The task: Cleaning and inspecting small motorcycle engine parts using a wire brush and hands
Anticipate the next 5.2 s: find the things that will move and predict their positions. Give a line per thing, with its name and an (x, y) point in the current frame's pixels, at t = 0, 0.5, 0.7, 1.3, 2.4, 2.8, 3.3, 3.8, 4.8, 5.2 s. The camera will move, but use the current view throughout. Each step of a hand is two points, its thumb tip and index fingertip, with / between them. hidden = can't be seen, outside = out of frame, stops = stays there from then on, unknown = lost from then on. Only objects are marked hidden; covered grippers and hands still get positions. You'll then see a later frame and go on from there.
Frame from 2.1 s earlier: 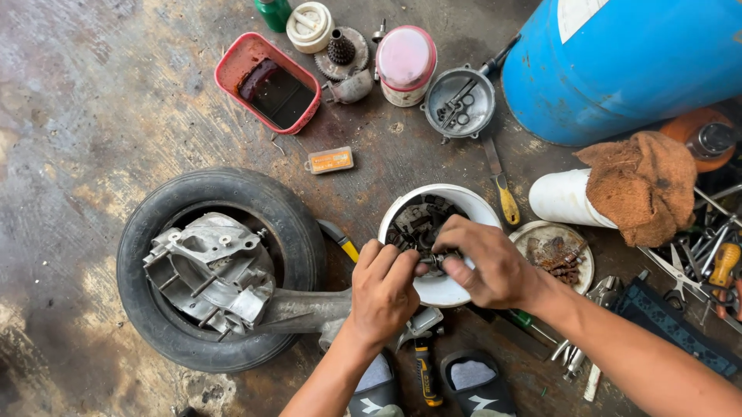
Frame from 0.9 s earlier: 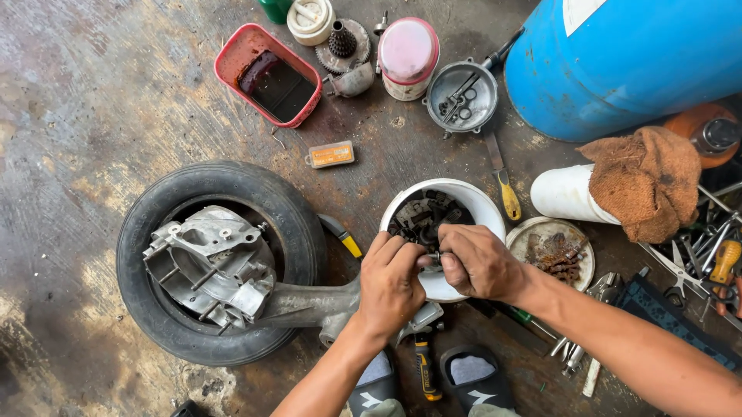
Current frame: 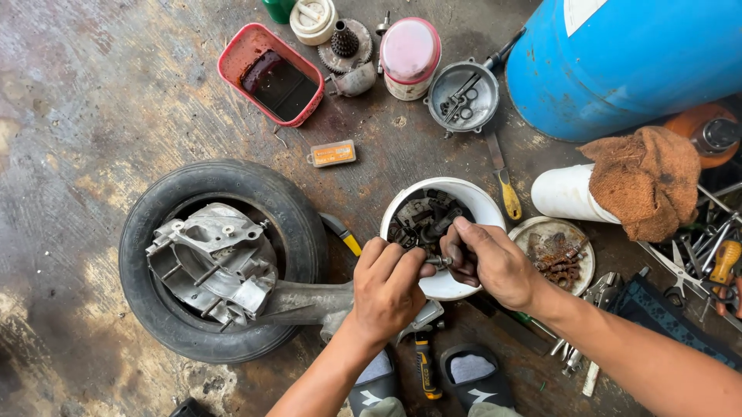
short steel bolt: (438, 262) (438, 256) (433, 253) (433, 246) (704, 329) (690, 343) (711, 361) stops
left hand: (436, 267)/(427, 258) (433, 262)/(432, 244) (438, 260)/(435, 238) (419, 252)/(421, 242) (658, 380)/(640, 370) (604, 334)/(595, 329) (605, 331)/(605, 330) (538, 315)/(528, 304) (406, 225)/(404, 192) (410, 234)/(406, 190)
right hand: (462, 216)/(453, 259) (452, 229)/(453, 269) (451, 233)/(453, 265) (463, 219)/(451, 242) (723, 330)/(727, 311) (692, 338)/(688, 327) outside outside (428, 217)/(425, 220) (426, 229)/(408, 232)

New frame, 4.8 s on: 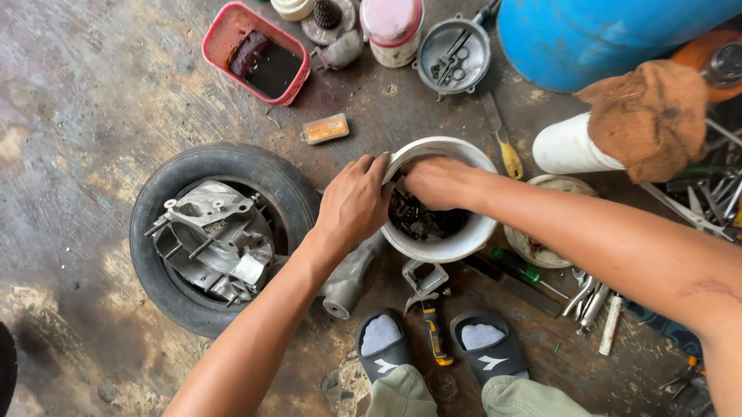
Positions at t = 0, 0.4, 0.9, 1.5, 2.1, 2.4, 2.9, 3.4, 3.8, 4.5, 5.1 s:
wire brush: (512, 284) (512, 284) (512, 284) (512, 284) (512, 284) (512, 284) (512, 284) (512, 284) (512, 284) (510, 254) (594, 234)
thin threaded metal stud: hidden hidden hidden hidden hidden hidden (418, 199) (554, 245) (569, 257) (580, 262) (511, 229)
left hand: (389, 193)/(385, 161) (393, 201)/(387, 159) (389, 201)/(386, 162) (389, 200)/(385, 160) (388, 200)/(385, 163) (387, 199)/(384, 163) (419, 224)/(411, 200) (548, 267)/(539, 248) (560, 278)/(553, 265) (565, 285)/(563, 271) (504, 249)/(495, 239)
right hand: (416, 187)/(415, 191) (418, 202)/(401, 206) (403, 194)/(400, 196) (410, 199)/(413, 204) (410, 202)/(408, 206) (399, 203)/(401, 208) (426, 216)/(420, 204) (575, 231)/(560, 226) (543, 278)/(541, 271) (512, 283)/(516, 269) (584, 278)/(587, 242)

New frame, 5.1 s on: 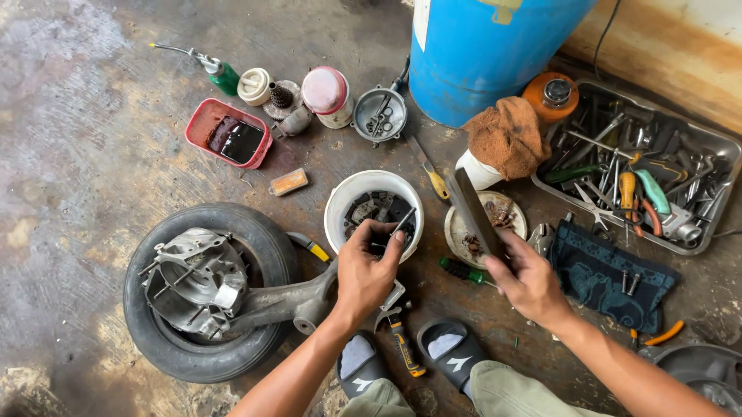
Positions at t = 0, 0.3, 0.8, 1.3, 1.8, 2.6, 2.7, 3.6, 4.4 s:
wire brush: (478, 220) (429, 214) (432, 199) (436, 211) (423, 218) (458, 167) (464, 163) (432, 216) (444, 216)
thin threaded metal stud: (403, 221) (394, 216) (392, 207) (386, 206) (381, 213) (402, 236) (403, 237) (396, 230) (399, 232)
left hand: (400, 236)/(396, 232) (396, 225)/(394, 226) (386, 221)/(390, 226) (379, 222)/(381, 227) (377, 224)/(382, 227) (395, 246)/(391, 235) (398, 248)/(394, 239) (392, 244)/(395, 245) (393, 246)/(403, 247)
right hand: (487, 260)/(487, 232) (436, 240)/(442, 206) (439, 226)/(451, 191) (441, 236)/(449, 206) (424, 235)/(429, 207) (427, 234)/(428, 198) (428, 236)/(430, 198) (453, 221)/(452, 206) (463, 221)/(453, 213)

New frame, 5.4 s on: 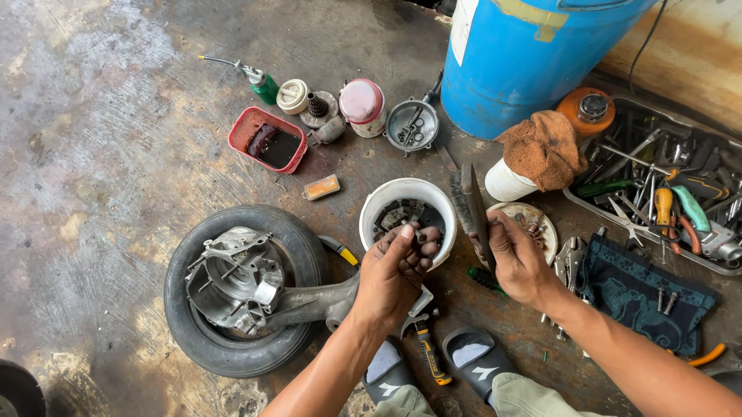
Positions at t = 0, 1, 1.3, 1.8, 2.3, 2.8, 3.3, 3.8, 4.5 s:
wire brush: (473, 214) (480, 194) (482, 195) (463, 275) (449, 288) (444, 304) stops
thin threaded metal stud: (417, 236) (434, 248) (431, 243) (357, 212) (355, 209) (360, 217) (367, 226) stops
left hand: (406, 229)/(415, 227) (424, 234)/(436, 243) (417, 233)/(427, 242) (367, 215)/(367, 214) (358, 219)/(357, 213) (366, 218)/(366, 215) (373, 226)/(372, 222) (367, 230)/(368, 226) (366, 232)/(369, 227)
right hand: (500, 221)/(474, 237) (449, 231)/(443, 244) (458, 230)/(444, 242) (444, 285)/(458, 295) (456, 277)/(472, 260) (430, 258)/(428, 241) (437, 269)/(435, 264) (401, 236)/(410, 240) (377, 256)/(389, 259)

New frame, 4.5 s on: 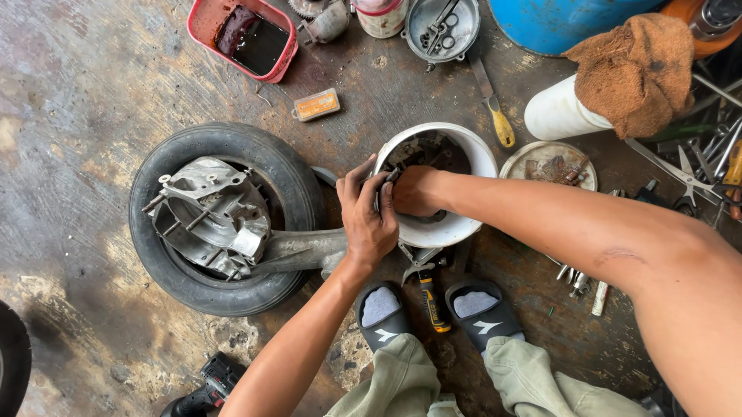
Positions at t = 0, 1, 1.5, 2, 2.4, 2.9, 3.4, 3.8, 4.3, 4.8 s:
right hand: (391, 197)/(404, 201) (402, 195)/(408, 195) (405, 198)/(411, 196) (409, 193)/(417, 195) (398, 190)/(413, 197) (393, 181)/(409, 190) (401, 190)/(413, 190) (402, 190)/(411, 191) (407, 196)/(415, 196) (414, 193)/(421, 182)

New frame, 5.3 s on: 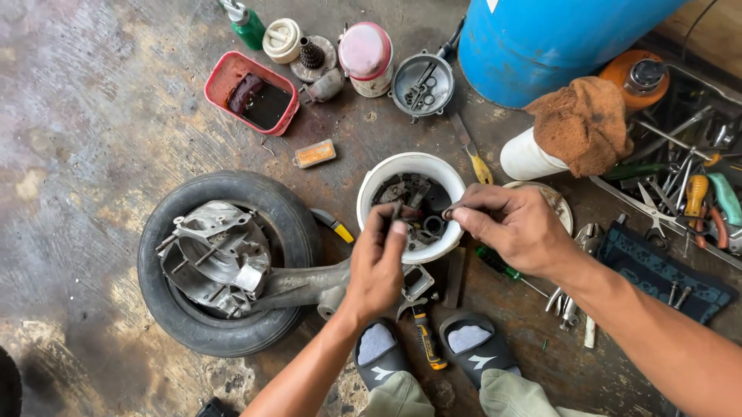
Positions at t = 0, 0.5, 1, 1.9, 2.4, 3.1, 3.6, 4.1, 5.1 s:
thin threaded metal stud: (395, 213) (422, 225) (419, 228) (423, 231) (436, 239) (440, 243) (435, 243) (436, 240) (393, 208)
small dark metal nut: (448, 214) (457, 229) (452, 228) (454, 232) (449, 230) (453, 239) (446, 239) (450, 237) (400, 208)
left hand: (398, 223)/(411, 213) (444, 232)/(449, 228) (443, 232)/(446, 240) (433, 236)/(447, 232) (433, 249)/(440, 242) (438, 250)/(444, 243) (430, 251)/(439, 244) (429, 250)/(438, 244) (389, 215)/(395, 208)
right hand: (460, 214)/(452, 223) (466, 228)/(468, 247) (458, 240)/(451, 225) (460, 239)/(454, 225) (455, 234)/(448, 222) (456, 246)/(452, 233) (467, 232)/(449, 218) (465, 239)/(457, 226) (409, 215)/(396, 203)

